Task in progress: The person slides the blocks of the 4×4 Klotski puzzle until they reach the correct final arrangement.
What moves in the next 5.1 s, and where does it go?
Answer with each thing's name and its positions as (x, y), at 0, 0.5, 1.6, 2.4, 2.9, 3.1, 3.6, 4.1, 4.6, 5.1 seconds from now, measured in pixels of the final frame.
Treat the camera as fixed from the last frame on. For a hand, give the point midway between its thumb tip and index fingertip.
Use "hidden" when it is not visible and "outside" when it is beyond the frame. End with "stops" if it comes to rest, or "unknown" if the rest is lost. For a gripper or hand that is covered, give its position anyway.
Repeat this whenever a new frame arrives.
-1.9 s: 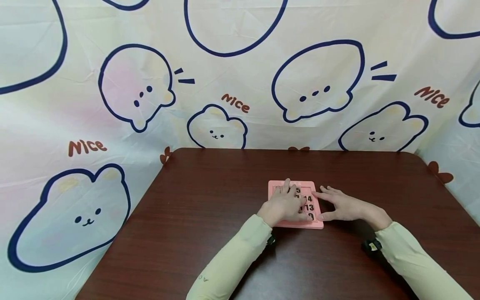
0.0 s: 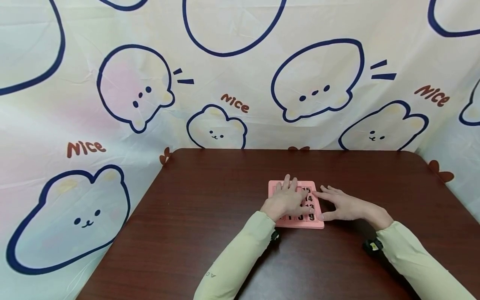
pink number 8 tile: hidden hidden hidden hidden (278, 189) (278, 189) (278, 190) (282, 190) (287, 190) (288, 190)
left hand: (306, 200) (292, 194) (288, 200) (295, 199) (275, 191) (273, 194) (276, 198) (282, 198) (288, 198) (274, 185)

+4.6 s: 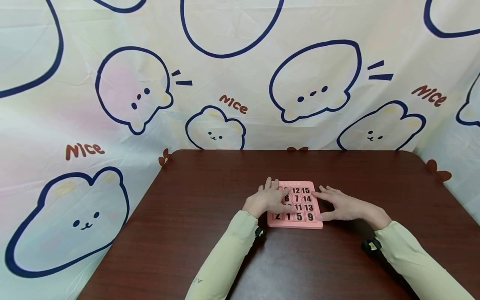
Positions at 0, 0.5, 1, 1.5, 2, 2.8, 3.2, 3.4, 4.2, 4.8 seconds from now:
left hand: (287, 198) (273, 186) (269, 188) (269, 187) (269, 187) (273, 187) (272, 186) (272, 190) (270, 193) (269, 188)

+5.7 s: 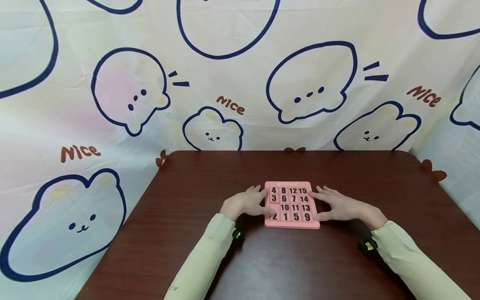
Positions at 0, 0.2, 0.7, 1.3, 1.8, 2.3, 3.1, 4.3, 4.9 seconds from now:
pink number 2 tile: (275, 217) (274, 216) (274, 212) (273, 206) stops
pink number 1 tile: (286, 217) (286, 217) (286, 217) (286, 217) (284, 217) (280, 217) (274, 217) hidden (275, 215)

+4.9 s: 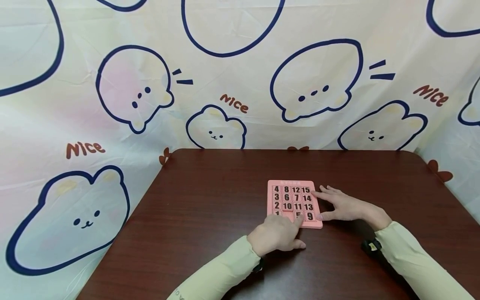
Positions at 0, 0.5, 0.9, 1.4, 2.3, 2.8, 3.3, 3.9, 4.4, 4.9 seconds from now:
pink number 5 tile: (299, 216) (290, 216) stops
pink number 9 tile: (310, 217) (310, 217) (310, 217) (310, 216) (299, 215) hidden hidden hidden hidden hidden
pink number 13 tile: (308, 207) (308, 207) (308, 207) (308, 207) (308, 207) (308, 207) (308, 207) (309, 209) (309, 213) (310, 217)
left hand: (301, 232) (290, 238) (291, 235) (312, 231) (298, 232) (298, 212) (301, 210) (302, 223) (303, 229) (303, 230)

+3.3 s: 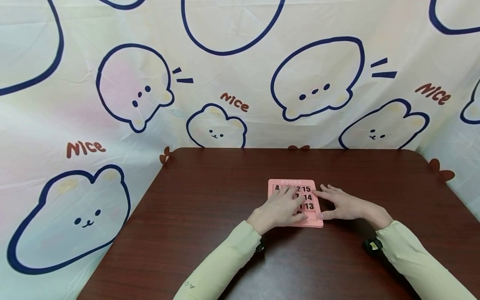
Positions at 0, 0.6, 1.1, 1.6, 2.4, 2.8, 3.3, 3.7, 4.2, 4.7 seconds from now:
pink number 13 tile: (309, 206) (309, 208) (310, 212) (311, 216) stops
left hand: (301, 209) (303, 222) (304, 228) (304, 229) unknown

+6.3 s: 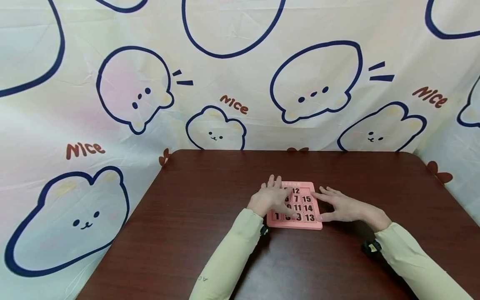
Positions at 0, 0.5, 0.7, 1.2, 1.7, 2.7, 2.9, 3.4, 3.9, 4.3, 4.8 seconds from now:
pink number 12 tile: (295, 191) (296, 191) (300, 191) (305, 192) stops
pink number 8 tile: hidden hidden hidden hidden (286, 190) (295, 191) stops
left hand: (291, 201) (296, 203) (299, 201) (305, 200) (286, 199) (294, 200) unknown

